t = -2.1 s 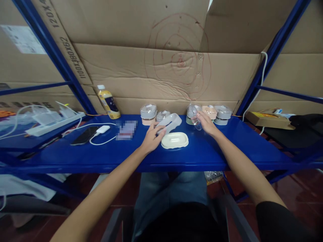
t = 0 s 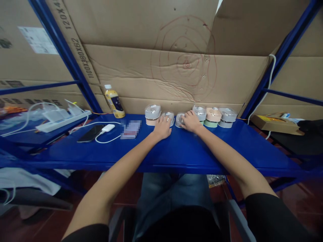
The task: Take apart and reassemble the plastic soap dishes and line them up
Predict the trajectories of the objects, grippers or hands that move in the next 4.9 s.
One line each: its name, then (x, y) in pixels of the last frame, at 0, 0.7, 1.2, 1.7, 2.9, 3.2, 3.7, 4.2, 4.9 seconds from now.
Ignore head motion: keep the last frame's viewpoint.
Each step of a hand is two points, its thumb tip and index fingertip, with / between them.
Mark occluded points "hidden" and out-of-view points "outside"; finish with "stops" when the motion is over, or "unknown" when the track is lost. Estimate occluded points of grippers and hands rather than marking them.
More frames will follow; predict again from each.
gray soap dish: (168, 119) (177, 139) (178, 135) (179, 138) (177, 139) (173, 127) (184, 111) stops
gray soap dish: (153, 112) (153, 112) (153, 112) (153, 112) (153, 112) (153, 112) (153, 112) (153, 112) (163, 109)
left hand: (171, 129)/(172, 119) (175, 149)/(176, 127) (173, 142)/(175, 137) (174, 147)/(177, 140) (175, 149)/(175, 129) (172, 136)/(166, 120) (188, 113)/(176, 106) (177, 110)/(167, 102) (165, 118)/(158, 104)
right hand: (180, 125)/(181, 119) (178, 149)/(174, 126) (197, 120)/(197, 116) unknown

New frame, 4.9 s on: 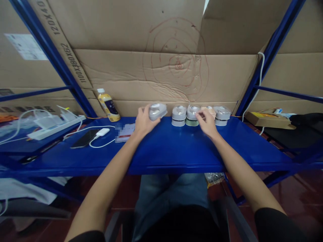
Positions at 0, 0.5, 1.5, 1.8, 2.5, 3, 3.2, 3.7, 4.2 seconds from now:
gray soap dish: (157, 111) (175, 138) (176, 138) (177, 139) (177, 140) (173, 139) (174, 138) (171, 138) (171, 138)
left hand: (160, 119)/(153, 106) (173, 149)/(172, 123) (173, 147)/(176, 135) (172, 150)/(173, 126) (174, 152)/(174, 124) (168, 148)/(169, 133) (167, 149)/(164, 135) (170, 147)/(169, 131) (173, 145)/(174, 133)
right hand: (194, 114)/(194, 116) (178, 143)/(175, 126) (192, 118)/(192, 117) (183, 138)/(180, 123) (177, 150)/(171, 131) (178, 140)/(179, 122) (178, 137)/(178, 123) (175, 142)/(175, 125) (175, 149)/(174, 124)

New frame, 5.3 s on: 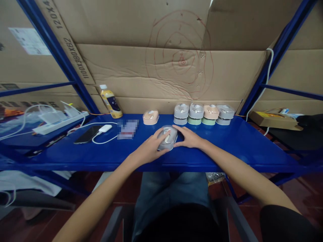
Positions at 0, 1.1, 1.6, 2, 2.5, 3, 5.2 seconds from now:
gray soap dish: (167, 138) (168, 117) stops
peach soap dish: (150, 117) (151, 116) (159, 134) (179, 138) (178, 133) (178, 137) (166, 109)
left hand: (167, 149)/(171, 132) (159, 125)/(157, 114) (161, 143)/(157, 128) (180, 151)/(177, 122) (175, 140)/(177, 135) (177, 146)/(179, 137) (170, 111)/(159, 107)
right hand: (173, 147)/(172, 125) (179, 135)/(178, 126) (176, 141)/(176, 124) (180, 143)/(177, 124) (193, 120)/(193, 117) (193, 118)/(192, 116) unknown

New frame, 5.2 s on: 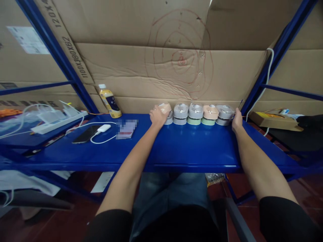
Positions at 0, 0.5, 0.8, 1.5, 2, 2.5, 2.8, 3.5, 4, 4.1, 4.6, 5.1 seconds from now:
gray soap dish: (180, 121) (180, 121) (168, 121) (161, 121) stops
gray soap dish: (181, 111) (178, 111) (168, 110) (162, 110) stops
gray soap dish: (168, 120) (164, 121) (154, 121) (147, 121) stops
peach soap dish: (165, 110) (164, 110) (154, 110) (147, 110) stops
gray soap dish: (196, 111) (192, 111) (183, 111) (177, 111) stops
green soap dish: (194, 121) (191, 121) (181, 121) (175, 122) stops
peach soap dish: (210, 112) (207, 111) (198, 112) (192, 111) stops
green soap dish: (208, 122) (205, 122) (195, 122) (190, 122) stops
gray soap dish: (226, 112) (222, 111) (212, 112) (208, 110) (182, 128) (179, 136) (177, 137) (160, 125) (171, 127) (176, 132) (177, 137) (176, 137)
gray soap dish: (223, 122) (220, 121) (210, 122) (203, 118) stops
clear soap dish lid: hidden hidden hidden hidden (184, 124) (180, 134) (196, 127) (199, 131) (199, 131) (198, 131) (194, 125) (178, 135)
left hand: (169, 111)/(158, 107) (162, 108)/(157, 107) (152, 109)/(148, 108) (148, 111)/(142, 106) (176, 138)/(175, 119) (179, 148)/(177, 125) (176, 144)/(179, 132) (159, 129)/(159, 129) (167, 134)/(168, 129) (171, 139)/(173, 133) (176, 145)/(174, 127) (176, 148)/(172, 123)

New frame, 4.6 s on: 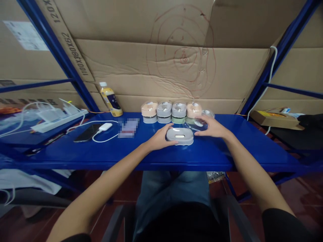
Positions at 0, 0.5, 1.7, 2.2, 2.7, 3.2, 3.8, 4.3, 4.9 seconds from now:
gray soap dish: (180, 136) (178, 135) (230, 120) (226, 119) (221, 116) stops
gray soap dish: (208, 114) (208, 114) (208, 114) (208, 114) (212, 130) (179, 139) (169, 121) (179, 136) (177, 138)
clear soap dish lid: (196, 124) (180, 133) hidden hidden hidden hidden hidden hidden hidden
left hand: (178, 144)/(176, 126) (179, 146)/(174, 122) (178, 143)/(176, 129) (177, 144)/(177, 131) (177, 144)/(177, 132) (177, 151)/(177, 126) (167, 128)/(167, 126) (174, 146)/(177, 138) (176, 150)/(174, 124)
right hand: (193, 136)/(192, 120) (180, 145)/(177, 126) (228, 115)/(236, 116) (211, 116)/(214, 108) (206, 127)/(218, 118) (182, 140)/(180, 121) (194, 128)/(196, 120) (195, 127)/(196, 116) (180, 149)/(171, 130)

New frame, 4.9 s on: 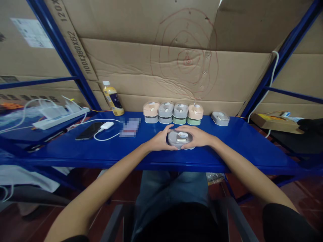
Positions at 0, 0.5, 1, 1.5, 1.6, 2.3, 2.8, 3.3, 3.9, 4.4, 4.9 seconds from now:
peach soap dish: (195, 111) (195, 111) (195, 111) (195, 111) (195, 111) (181, 139) (175, 136) (177, 130) (180, 137) (177, 137) (183, 137)
gray soap dish: (179, 138) (197, 138) (211, 130) (206, 117) (207, 117) stops
left hand: (177, 150)/(175, 124) (177, 144)/(176, 128) (176, 143)/(175, 130) (176, 143)/(176, 130) (176, 143)/(176, 130) (172, 147)/(175, 128) (176, 148)/(173, 123) (173, 135)/(175, 132) (176, 143)/(178, 137) (178, 148)/(172, 122) (177, 146)/(172, 123)
right hand: (181, 150)/(172, 130) (193, 144)/(197, 127) (209, 139)/(208, 124) (198, 123)/(203, 107) (195, 122)/(197, 106) (193, 150)/(180, 131) (171, 146)/(168, 126) (195, 121)/(195, 117) (194, 122)/(194, 116) (174, 145)/(171, 128) (185, 147)/(178, 127)

